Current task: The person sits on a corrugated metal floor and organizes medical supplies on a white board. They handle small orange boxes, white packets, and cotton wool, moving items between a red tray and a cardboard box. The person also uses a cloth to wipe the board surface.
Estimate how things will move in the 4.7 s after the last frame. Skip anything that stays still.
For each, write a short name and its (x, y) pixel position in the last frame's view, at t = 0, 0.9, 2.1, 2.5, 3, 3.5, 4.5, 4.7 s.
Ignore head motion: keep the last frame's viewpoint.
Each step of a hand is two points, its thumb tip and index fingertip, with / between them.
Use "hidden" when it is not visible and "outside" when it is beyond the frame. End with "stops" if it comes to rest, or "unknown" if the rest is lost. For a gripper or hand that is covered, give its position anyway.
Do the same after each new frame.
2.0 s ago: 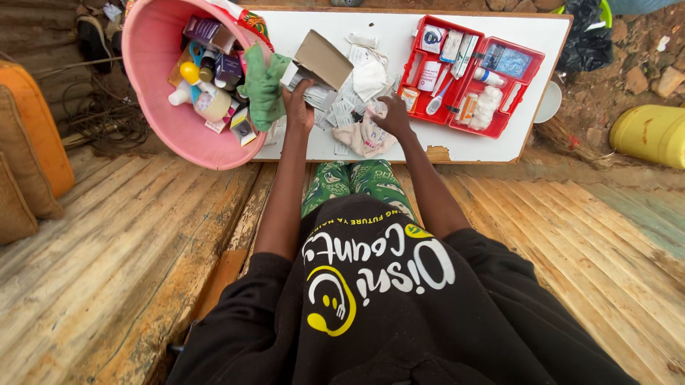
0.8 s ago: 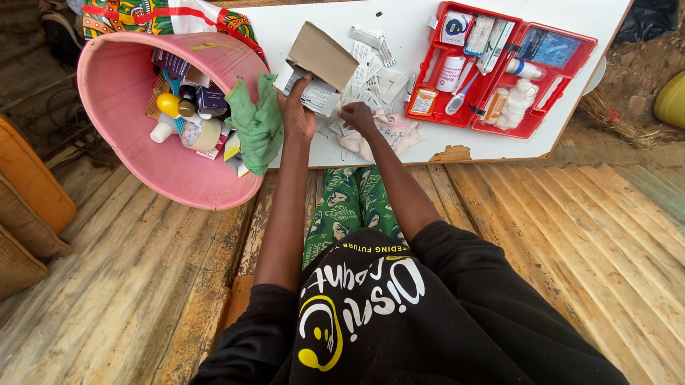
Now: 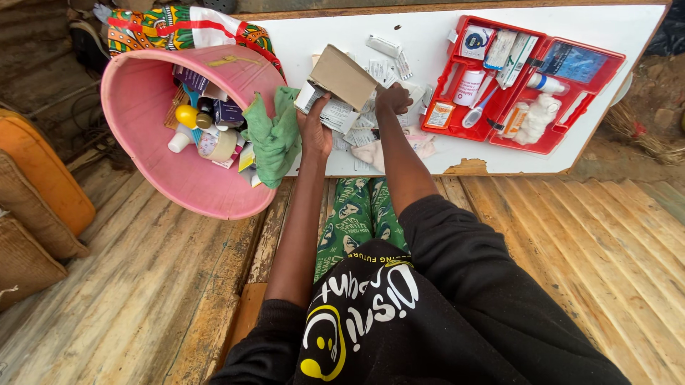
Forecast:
small cardboard box with open lid: (336, 91) (347, 82) (372, 88) (370, 105) (370, 114) (361, 104) (342, 108) (338, 107)
bunch of white packets: (411, 97) (380, 139) (361, 144) hidden hidden hidden hidden hidden
left hand: (328, 98)/(317, 86) (339, 92)/(325, 83) (354, 99)/(342, 84) (369, 118)/(344, 95) (367, 122)/(347, 96) (350, 113)/(336, 95) (337, 123)/(316, 90) (331, 120)/(311, 91)
right hand: (374, 82)/(386, 87) (379, 148)/(391, 107) (376, 139)/(372, 128) (378, 144)/(370, 124) (358, 171)/(359, 135) (362, 177)/(354, 143) (369, 176)/(379, 152) (394, 132)/(407, 112)

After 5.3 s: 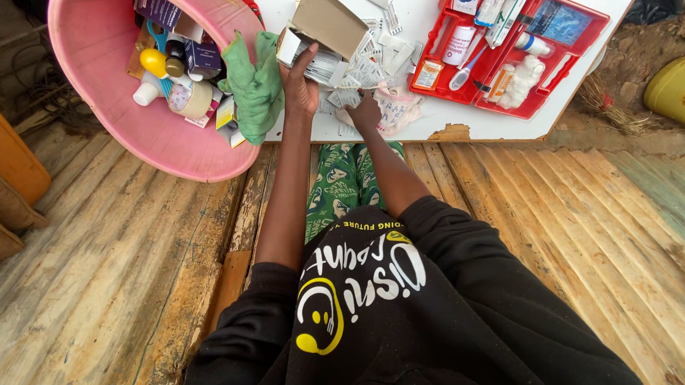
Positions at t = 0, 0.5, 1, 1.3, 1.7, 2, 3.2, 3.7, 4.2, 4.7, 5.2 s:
small cardboard box with open lid: (321, 45) (319, 32) (334, 29) (339, 26) (340, 42) (338, 44) (368, 50) (372, 58) (347, 34) (330, 34) (328, 35)
bunch of white packets: (345, 97) (341, 90) (354, 87) (360, 87) (382, 107) (395, 102) hidden hidden hidden hidden hidden
left hand: (316, 50)/(293, 26) (312, 42)/(294, 20) (328, 33)/(312, 13) (333, 29)/(314, 8) (334, 40)/(317, 23) (332, 51)/(314, 38) (366, 61)/(345, 40) (376, 70)/(354, 35) (339, 38)/(317, 15) (320, 37)/(297, 17) (317, 41)/(294, 22)
right hand: (343, 104)/(364, 86) (343, 94)/(359, 82) (354, 94)/(360, 85) (359, 94)/(358, 87) (381, 110)/(379, 96) (395, 101)/(406, 82) (358, 92)/(363, 73) (369, 103)/(373, 70) (388, 72)/(391, 61) (372, 120)/(381, 102) (355, 82)/(375, 71)

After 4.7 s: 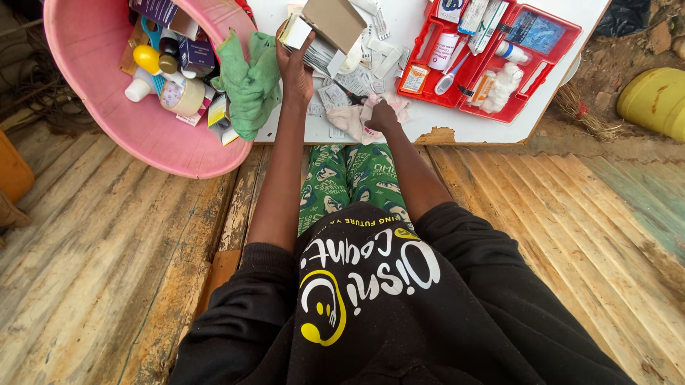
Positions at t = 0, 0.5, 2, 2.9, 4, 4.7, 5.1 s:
small cardboard box with open lid: (322, 37) (320, 38) (317, 37) (321, 38) (362, 98) (343, 81) (350, 74)
bunch of white packets: (358, 82) (348, 84) (360, 60) (363, 60) hidden hidden hidden
left hand: (312, 39)/(291, 21) (309, 43)/(288, 24) (307, 44)/(287, 26) (311, 45)/(290, 28) (345, 85)/(349, 77) (322, 81)/(320, 65) (328, 75)/(325, 67)
right hand: (361, 123)/(370, 106) (345, 86)/(365, 76) (340, 64)/(378, 47) (351, 63)/(372, 54) (377, 81)/(372, 79) (382, 100)/(378, 92) (379, 97)/(382, 93)

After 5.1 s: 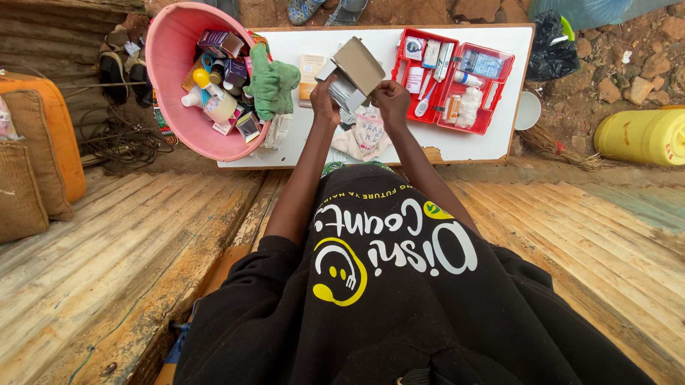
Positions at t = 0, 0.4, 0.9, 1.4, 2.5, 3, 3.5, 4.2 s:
small cardboard box with open lid: (350, 76) (352, 72) (359, 71) (363, 74) (354, 68) (348, 86) (354, 93) (341, 80)
bunch of white packets: hidden (391, 39) (352, 83) hidden hidden hidden hidden hidden
left hand: (333, 75)/(331, 74) (336, 73)/(332, 69) (345, 78)/(343, 74) (345, 75)/(347, 74) (342, 79)/(338, 76) (333, 91)/(331, 83) (341, 94)/(339, 83) (326, 80)/(324, 74)
right hand: (373, 88)/(375, 86) (396, 55)/(400, 50) (360, 89)/(362, 87) (360, 92)/(360, 89) (344, 119)/(342, 86) (367, 79)/(367, 66) (365, 81)/(363, 80) (411, 50)/(414, 37)

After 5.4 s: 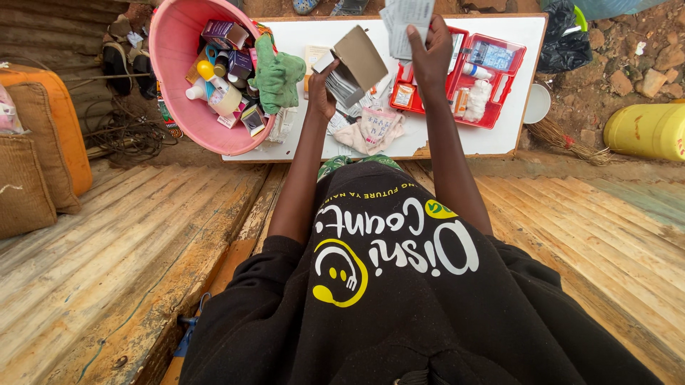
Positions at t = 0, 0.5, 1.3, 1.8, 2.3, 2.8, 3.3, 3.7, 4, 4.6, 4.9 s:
small cardboard box with open lid: (349, 68) (356, 66) (357, 58) (356, 48) (359, 48) (358, 56) (355, 63) (351, 76) (354, 81) (352, 73) (355, 62)
stack of white packets: (407, 24) (400, 23) (387, 21) (350, 60) (350, 66) (348, 75) hidden hidden hidden hidden hidden
stack of white packets: hidden hidden hidden hidden hidden hidden hidden hidden hidden (373, 49) (352, 74)
left hand: (335, 63)/(335, 56) (339, 58)/(345, 51) (344, 52)/(343, 49) (333, 55)/(338, 55) (334, 57)/(340, 55) (339, 61)/(341, 58) (351, 70)/(344, 65) (336, 82)/(334, 79) (339, 83)/(336, 79) (346, 71)/(340, 68) (334, 64)/(336, 69)
right hand: (409, 28)/(414, 19) (373, 61)/(379, 61) (388, 27)/(393, 23) (360, 67)/(364, 55) (363, 69)/(364, 68) (362, 86)/(359, 82) (359, 90)/(353, 84) (394, 57)/(398, 43) (366, 88)/(366, 87) (372, 67)/(380, 52) (365, 87)/(369, 83)

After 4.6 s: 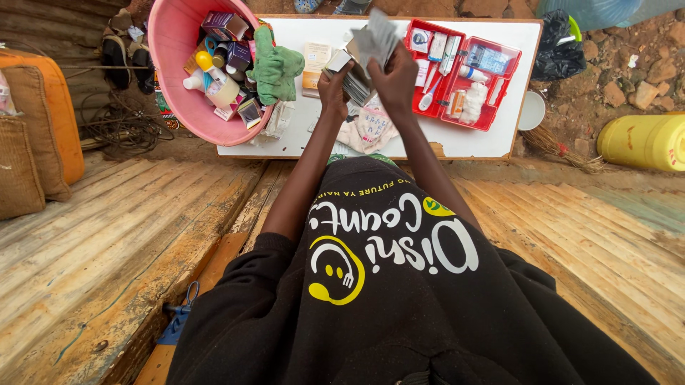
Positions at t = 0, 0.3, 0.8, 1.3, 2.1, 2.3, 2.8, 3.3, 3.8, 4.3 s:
small cardboard box with open lid: (353, 68) (357, 58) (358, 61) (361, 62) (361, 61) (359, 61) (335, 43) (317, 30) (314, 23) (321, 32)
stack of white packets: (375, 41) (353, 65) (350, 72) hidden hidden hidden hidden hidden hidden hidden
left hand: (347, 66)/(341, 63) (336, 59)/(337, 64) (336, 54)/(344, 57) (354, 68)/(346, 58) (359, 68)/(352, 61) (351, 67)/(346, 61) (331, 46)/(319, 38) (312, 35)/(304, 30) (308, 27)/(300, 23) (315, 36)/(307, 33)
right hand: (373, 58)/(381, 44) (366, 78)/(370, 74) (366, 86)/(360, 68) (368, 82)/(365, 76) (357, 99)/(360, 76) (351, 98)/(356, 67) (339, 93)/(345, 48) (360, 102)/(368, 84) (353, 81)/(368, 76) (350, 85)/(355, 92)

